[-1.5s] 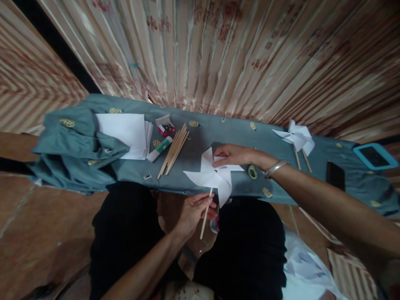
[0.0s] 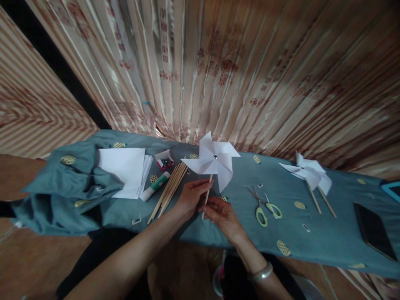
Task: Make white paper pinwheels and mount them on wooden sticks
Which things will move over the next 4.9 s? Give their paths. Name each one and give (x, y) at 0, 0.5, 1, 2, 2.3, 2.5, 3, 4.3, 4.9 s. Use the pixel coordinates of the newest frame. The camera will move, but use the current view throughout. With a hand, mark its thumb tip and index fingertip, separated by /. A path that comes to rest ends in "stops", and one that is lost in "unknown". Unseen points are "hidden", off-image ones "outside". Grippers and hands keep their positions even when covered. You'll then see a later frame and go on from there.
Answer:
white paper pinwheel: (215, 157) (218, 154) (219, 156) (225, 161) (224, 159) (222, 157) (219, 154) (219, 157) (225, 161)
small dark thumbtack: (216, 156) (219, 153) (220, 155) (226, 160) (224, 158) (222, 156) (219, 153) (216, 159) hidden
left hand: (216, 184)/(214, 183) (214, 188)/(211, 184) (215, 189)/(212, 185) (218, 197)/(214, 190) (217, 194)/(213, 188) (216, 192)/(212, 186) (215, 189)/(210, 184) (215, 191)/(211, 185) (214, 193)/(211, 187)
right hand: (199, 208)/(201, 206) (201, 203)/(202, 201) (228, 184)/(225, 190) (254, 172)/(254, 169) (246, 174)/(245, 173) (241, 177)/(240, 177) (231, 182)/(228, 185) (231, 182)/(226, 182) (238, 192)/(232, 176)

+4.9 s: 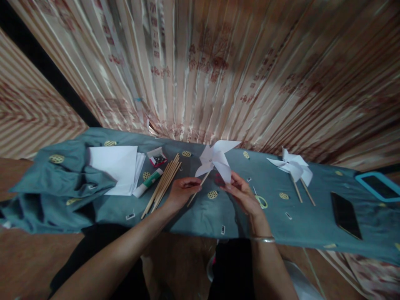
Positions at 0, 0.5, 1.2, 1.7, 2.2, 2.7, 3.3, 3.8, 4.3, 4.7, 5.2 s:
white paper pinwheel: (214, 157) (217, 163) (225, 177) (224, 178) (228, 181) (228, 181) (228, 181) (230, 190) (230, 201) (230, 210) (227, 214)
wooden stick: (201, 184) (206, 189) (202, 183) (203, 182) (202, 179) (197, 181) (199, 186) (200, 194) (175, 200) stops
left hand: (204, 187)/(202, 182) (206, 196)/(205, 191) (199, 188)/(196, 184) (200, 189)/(199, 185) (195, 183)/(197, 179) (188, 179)/(193, 177) (198, 186)/(204, 182) (205, 191)/(209, 185) (212, 201)/(207, 186) (216, 209)/(215, 202) (223, 213)/(222, 210)
right hand: (225, 185)/(221, 171) (237, 170)/(222, 170) (231, 172)/(229, 176) (229, 177)/(228, 177) (250, 191)/(248, 188) (241, 208)/(238, 201) (240, 203)/(235, 205) (241, 214)/(241, 219) (251, 224)/(253, 228) (260, 232)/(260, 234) (247, 231)/(247, 234)

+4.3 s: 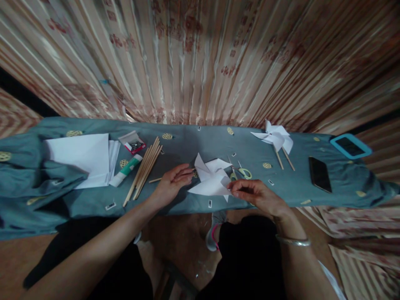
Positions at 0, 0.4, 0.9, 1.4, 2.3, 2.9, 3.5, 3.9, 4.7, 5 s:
white paper pinwheel: (212, 177) (212, 185) (209, 189) (204, 189) (192, 171) (184, 162) (190, 169) (190, 171) stops
left hand: (194, 179)/(190, 166) (198, 186)/(198, 181) (206, 189)/(206, 187) (203, 189)/(202, 187) (186, 170)/(188, 166) (175, 161)/(181, 153) (184, 168)/(184, 164) (189, 176)/(189, 170) (194, 179)/(192, 172) (195, 180)/(192, 172)
right hand: (233, 194)/(235, 198) (240, 200)/(241, 202) (227, 201)/(229, 204) (212, 195)/(215, 197) (224, 180)/(222, 177) (216, 187)/(212, 186) (213, 182)/(210, 166) (205, 180)/(206, 182) (202, 180)/(202, 183) (202, 180)/(202, 182)

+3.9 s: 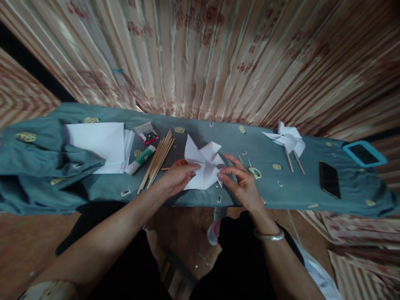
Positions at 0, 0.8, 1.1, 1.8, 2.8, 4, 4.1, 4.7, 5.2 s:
white paper pinwheel: (204, 164) (204, 165) (204, 166) (203, 165) (194, 154) (197, 157) (196, 156) (200, 161) (200, 162)
small dark thumbtack: hidden hidden hidden hidden (216, 187) hidden hidden (208, 169) (204, 169)
left hand: (204, 169)/(203, 163) (209, 172)/(205, 166) (209, 173)/(205, 166) (209, 173)/(205, 165) (197, 158)/(189, 149) (199, 161)/(192, 154) (199, 161)/(192, 156) (204, 168)/(200, 163) (204, 170)/(202, 164)
right hand: (219, 175)/(218, 176) (215, 175)/(214, 177) (214, 175)/(213, 177) (213, 174)/(213, 177) (218, 189)/(216, 187) (223, 187)/(218, 187) (223, 186)/(218, 188) (211, 173)/(207, 173) (207, 172)/(205, 171)

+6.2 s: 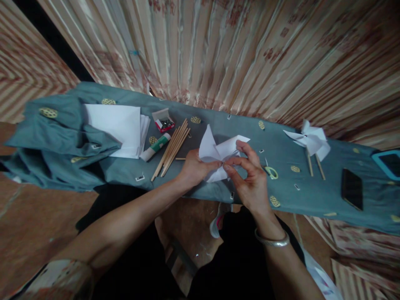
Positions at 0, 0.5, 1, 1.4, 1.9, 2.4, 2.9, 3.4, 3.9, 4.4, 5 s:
white paper pinwheel: (218, 154) (218, 155) (219, 155) (219, 156) (221, 158) (221, 160) (218, 159) (218, 160) (218, 160) (219, 159) (247, 154)
wooden stick: (181, 158) (181, 158) (181, 158) (181, 158) (181, 158) (181, 158) (181, 158) (181, 158) (181, 158) (181, 158) (207, 158)
left hand: (223, 163)/(220, 159) (223, 164)/(220, 159) (224, 164)/(219, 160) (222, 162)/(217, 159) (223, 163)/(217, 158) (224, 165)/(218, 158) (222, 162)/(218, 158) (222, 164)/(218, 158) (222, 164)/(217, 159) (223, 165)/(218, 160) (201, 158)/(205, 156)
right hand: (226, 166)/(224, 167) (225, 165)/(225, 166) (224, 163)/(224, 164) (223, 161)/(228, 156) (224, 162)/(238, 143) (224, 164)/(234, 146) (223, 161)/(233, 145) (223, 163)/(231, 147) (223, 162)/(229, 148) (223, 161)/(230, 149) (250, 158)/(256, 150)

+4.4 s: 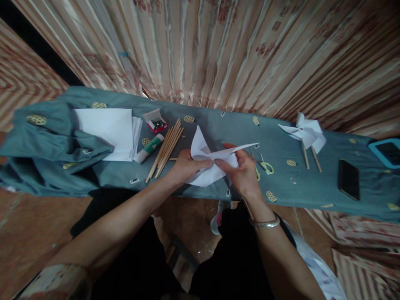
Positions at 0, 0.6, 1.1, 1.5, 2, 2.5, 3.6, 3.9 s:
white paper pinwheel: (212, 158) (239, 151) (242, 164) (233, 172) (242, 170) (242, 182) (248, 173) (247, 171)
wooden stick: (174, 158) (201, 158) (208, 148) (222, 151) (233, 156) (213, 150) (227, 160) (227, 162)
left hand: (215, 164)/(211, 159) (195, 158)/(199, 156) (207, 152)/(210, 154) (216, 162)/(214, 163) (222, 166)/(220, 164) (209, 156)/(207, 154) (216, 164)/(213, 163) (215, 165)/(213, 164)
right hand: (215, 160)/(223, 148) (242, 155)/(248, 147) (246, 167)/(252, 149) (246, 179)/(258, 151) (259, 181)/(281, 152) (247, 191)/(266, 157) (259, 183)/(279, 153) (260, 183)/(277, 153)

